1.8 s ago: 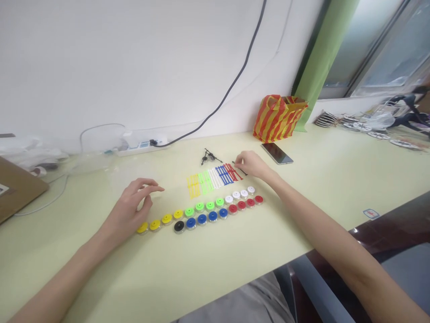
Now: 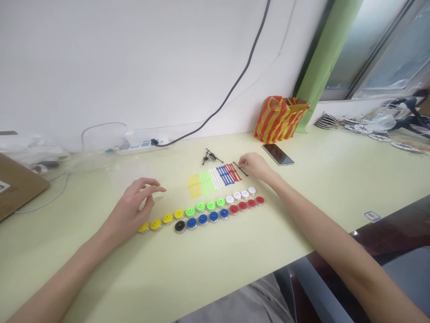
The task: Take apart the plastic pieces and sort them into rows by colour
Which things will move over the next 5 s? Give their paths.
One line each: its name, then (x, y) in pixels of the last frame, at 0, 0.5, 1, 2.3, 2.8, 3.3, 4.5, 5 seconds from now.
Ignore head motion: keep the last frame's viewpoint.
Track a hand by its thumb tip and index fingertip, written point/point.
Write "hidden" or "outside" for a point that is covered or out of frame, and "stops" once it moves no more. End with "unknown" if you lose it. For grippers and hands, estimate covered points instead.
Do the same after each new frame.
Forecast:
black plastic stick: (205, 160) (205, 160) (205, 160) (210, 156) (210, 149) (188, 151) (199, 203) (226, 152)
black round plastic cap: (206, 159) (206, 159) (206, 159) (209, 156) (210, 149) (190, 153) (197, 209) (180, 198)
left hand: (154, 197)/(165, 193) (154, 197)/(165, 193) (154, 197)/(165, 193) (152, 200)/(167, 196) (152, 199)/(166, 196) (164, 170)/(176, 170) (198, 214)/(199, 221) (186, 201)/(183, 201)
right hand: (243, 166)/(240, 168) (242, 167)/(239, 169) (240, 168)/(239, 171) (217, 158)/(217, 157) (216, 145)/(215, 147) (201, 157)/(202, 165) (196, 214)/(204, 207) (226, 155)/(228, 158)

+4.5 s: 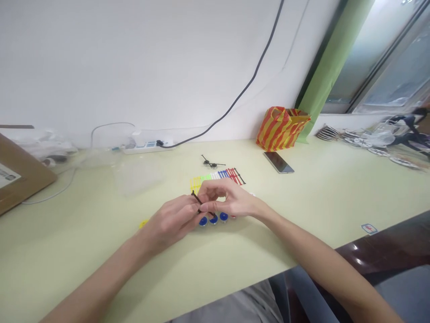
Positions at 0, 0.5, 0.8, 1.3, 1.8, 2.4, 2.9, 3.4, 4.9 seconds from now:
black plastic stick: (202, 204) (230, 157) (245, 159) (246, 170) (251, 172) (249, 174) (246, 174) (244, 175) (242, 178)
black round plastic cap: (200, 209) (184, 197) (191, 200) (189, 200) (189, 200) stops
left hand: (200, 214)/(200, 221) (189, 201)/(186, 201) (193, 203)/(193, 201) (192, 201)/(191, 198) (192, 202)/(191, 200) (191, 201)/(192, 199) (192, 201)/(193, 199) (193, 201)/(195, 199) (197, 209)/(195, 195)
right hand: (199, 213)/(207, 208) (230, 160)/(231, 163) (247, 160)/(244, 161) (258, 168)/(249, 169) (250, 169)/(249, 171) (249, 173)/(246, 174) (247, 174)/(244, 175) (246, 173)/(244, 175) (196, 204)/(199, 207)

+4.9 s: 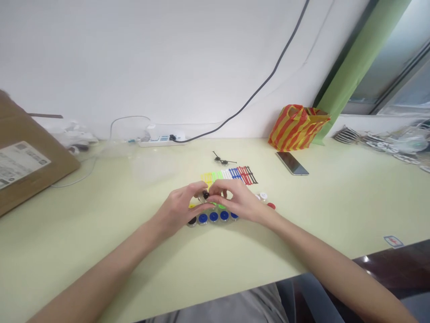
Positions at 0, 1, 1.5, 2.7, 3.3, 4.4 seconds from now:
black plastic stick: (227, 161) (227, 161) (227, 161) (223, 160) (234, 147) (217, 195)
black round plastic cap: (206, 195) (169, 232) (178, 230) (179, 224) stops
black round plastic cap: (224, 162) (224, 162) (224, 162) (222, 162) (233, 150) (215, 200)
left hand: (209, 203)/(208, 190) (168, 239)/(168, 232) (178, 234)/(176, 231) (189, 162)/(191, 166) (186, 176)/(187, 181) (220, 209)/(213, 207)
right hand: (209, 199)/(212, 202) (224, 189)/(214, 191) (223, 192)/(213, 195) (224, 159)/(223, 159) (233, 150)/(233, 151) (218, 203)/(226, 204)

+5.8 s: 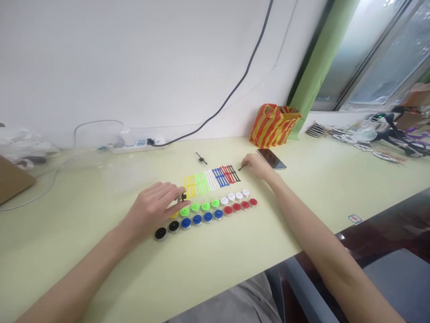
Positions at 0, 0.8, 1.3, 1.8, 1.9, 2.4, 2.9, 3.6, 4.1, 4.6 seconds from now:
black plastic stick: (242, 167) (246, 167) (253, 166) (251, 165) (249, 167) (244, 171) (242, 171) (239, 172) stops
right hand: (252, 166)/(243, 167) (249, 167)/(247, 168) (257, 166)/(254, 166) (255, 163)/(255, 164) (253, 164)/(252, 166) (246, 168)/(244, 170) (242, 170)/(240, 172) (239, 170)/(236, 172) (240, 170)/(236, 172) (242, 164)/(238, 165)

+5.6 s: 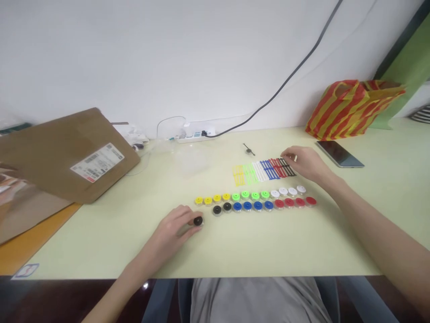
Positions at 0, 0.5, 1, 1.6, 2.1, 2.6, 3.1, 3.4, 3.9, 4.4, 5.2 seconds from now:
black plastic stick: (249, 150) (249, 150) (249, 150) (245, 147) (252, 160) (258, 182) (265, 195) (276, 180) (315, 148) (301, 153) (299, 152)
black round plastic cap: (198, 221) (205, 213) (208, 211) stops
black round plastic cap: (249, 151) (249, 151) (249, 151) (246, 147) (249, 165) (253, 188) (260, 197) (247, 194) (239, 181) stops
left hand: (200, 226)/(204, 219) (196, 238)/(206, 224) (190, 220)/(201, 216) (204, 168)/(213, 169) (249, 181)/(245, 174) (256, 194)/(252, 193) (263, 202)/(259, 202) (251, 193)/(249, 197) (241, 182)/(238, 185) stops
right hand: (287, 158)/(283, 160) (289, 157)/(284, 159) (287, 152)/(280, 153) (245, 148)/(246, 149) (247, 162)/(247, 167) (255, 188)/(262, 192) (260, 198)/(265, 196) (274, 187)/(279, 186) (313, 150)/(304, 147) (306, 155)/(296, 152) (301, 158)/(292, 152)

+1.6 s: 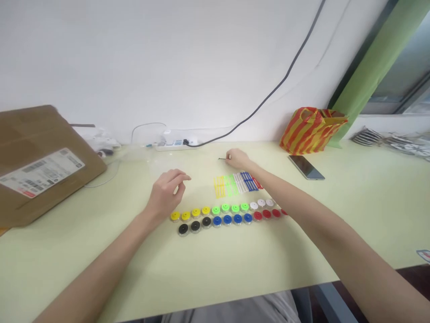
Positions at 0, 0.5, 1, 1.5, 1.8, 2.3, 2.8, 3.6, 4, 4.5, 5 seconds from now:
black plastic stick: (226, 159) (232, 175) (237, 196) (244, 210) (254, 195) (287, 162) (276, 167) (274, 166) (275, 170) (273, 168) (276, 171)
black round plastic cap: (228, 160) (230, 179) (233, 203) (239, 213) (227, 210) (219, 196) stops
left hand: (183, 181)/(193, 182) (229, 196)/(226, 188) (236, 209)/(232, 208) (242, 217)/(238, 218) (230, 208)/(228, 213) (221, 197)/(218, 200) stops
right hand: (227, 160)/(228, 161) (227, 176)/(227, 181) (235, 203)/(241, 207) (240, 214)/(244, 211) (252, 203)/(257, 201) (286, 164)/(278, 162) (280, 168)/(272, 165) (277, 172)/(269, 166) (275, 168)/(273, 169) (275, 170)/(274, 171) (276, 170)/(275, 172)

